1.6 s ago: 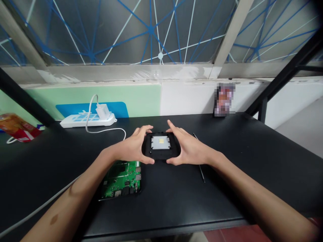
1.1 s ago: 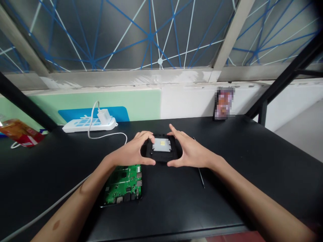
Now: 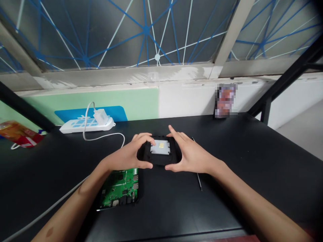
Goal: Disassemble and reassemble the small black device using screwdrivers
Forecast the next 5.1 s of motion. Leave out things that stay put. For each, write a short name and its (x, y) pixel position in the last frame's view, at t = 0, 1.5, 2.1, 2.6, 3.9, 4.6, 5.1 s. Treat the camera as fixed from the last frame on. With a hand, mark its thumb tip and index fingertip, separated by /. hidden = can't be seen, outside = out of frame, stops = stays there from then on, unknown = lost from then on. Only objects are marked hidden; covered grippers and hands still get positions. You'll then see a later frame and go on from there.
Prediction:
black device casing with silver metal plate: (160, 150) (167, 179) (165, 176) stops
black and yellow screwdriver: (199, 180) (194, 157) (183, 139) (185, 144) (180, 146) (179, 148) (175, 145)
left hand: (152, 167)/(153, 147) (165, 211)/(163, 163) (163, 205)/(161, 159) (163, 206)/(159, 157) (164, 204)/(160, 159) (164, 206)/(159, 159) (165, 206)/(161, 159)
right hand: (167, 168)/(169, 125) (185, 145)/(188, 141) (184, 135)/(184, 119) (185, 143)/(194, 127) (180, 146)/(184, 130) (180, 144)/(179, 134) (169, 148)/(171, 133)

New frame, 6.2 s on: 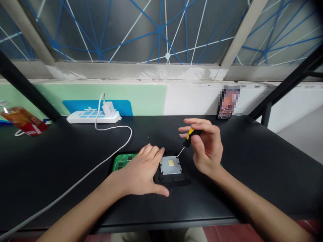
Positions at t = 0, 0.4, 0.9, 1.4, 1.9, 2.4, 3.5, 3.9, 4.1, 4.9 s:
right hand: (192, 137)/(192, 128) (189, 135)/(193, 124) (190, 139)/(192, 124) (196, 136)/(193, 122) (183, 138)/(189, 126) (196, 140)/(192, 128) (182, 142)/(188, 129) (195, 138)/(193, 122) (186, 142)/(191, 126) (190, 140)/(194, 126)

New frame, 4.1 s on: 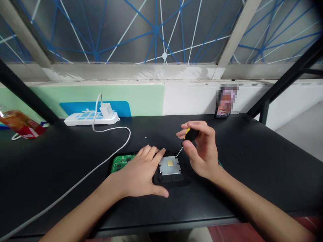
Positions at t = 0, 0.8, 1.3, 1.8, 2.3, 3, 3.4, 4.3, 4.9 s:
right hand: (185, 142)/(189, 125) (189, 139)/(192, 126) (188, 137)/(195, 122) (182, 140)/(192, 126) (192, 138)/(191, 125) (187, 139)/(191, 127) (197, 137)/(195, 124) (185, 142)/(192, 132) (185, 141)/(191, 129)

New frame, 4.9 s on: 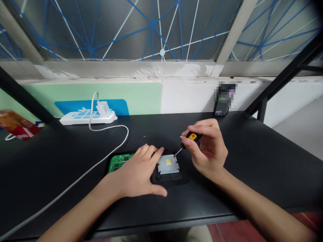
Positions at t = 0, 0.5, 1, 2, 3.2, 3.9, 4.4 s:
black and yellow screwdriver: (187, 141) (187, 140) (187, 140) (191, 128) (189, 128) (194, 143) (190, 147)
tiny screw: hidden hidden hidden (171, 145) (169, 142) (164, 144) (164, 144)
left hand: (169, 195)/(164, 149) (168, 195)/(163, 149) (169, 195)/(165, 149) (170, 201)/(165, 151) (172, 170)/(165, 146) (172, 205)/(167, 153) (167, 205)/(168, 152)
right hand: (183, 140)/(190, 127) (185, 139)/(192, 128) (190, 136)/(191, 124) (195, 122)/(203, 111) (194, 123)/(202, 113) (196, 130)/(198, 116) (188, 137)/(190, 122)

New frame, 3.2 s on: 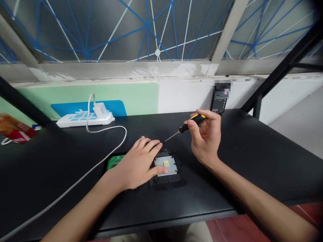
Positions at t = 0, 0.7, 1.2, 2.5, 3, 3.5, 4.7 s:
black and yellow screwdriver: (185, 127) (189, 142) (185, 146) (184, 152) stops
left hand: (169, 169)/(163, 145) (169, 203)/(165, 152) (164, 203)/(165, 152) (162, 194)/(165, 153) stops
right hand: (189, 122)/(197, 112) (190, 129)/(192, 115) (183, 135)/(184, 121) (196, 143)/(187, 133) (179, 153)/(182, 138) (184, 154)/(186, 138) (190, 145)/(189, 135)

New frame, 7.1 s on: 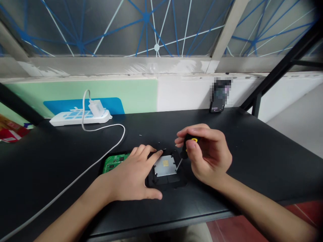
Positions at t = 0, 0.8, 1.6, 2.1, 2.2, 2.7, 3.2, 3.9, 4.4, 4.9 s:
right hand: (187, 144)/(190, 133) (189, 144)/(190, 135) (185, 153)/(193, 139) (186, 145)/(192, 130) (194, 143)/(193, 129) (182, 146)/(190, 135) (191, 156)/(192, 138) (203, 148)/(198, 136) (187, 148)/(197, 134) (183, 153)/(189, 137)

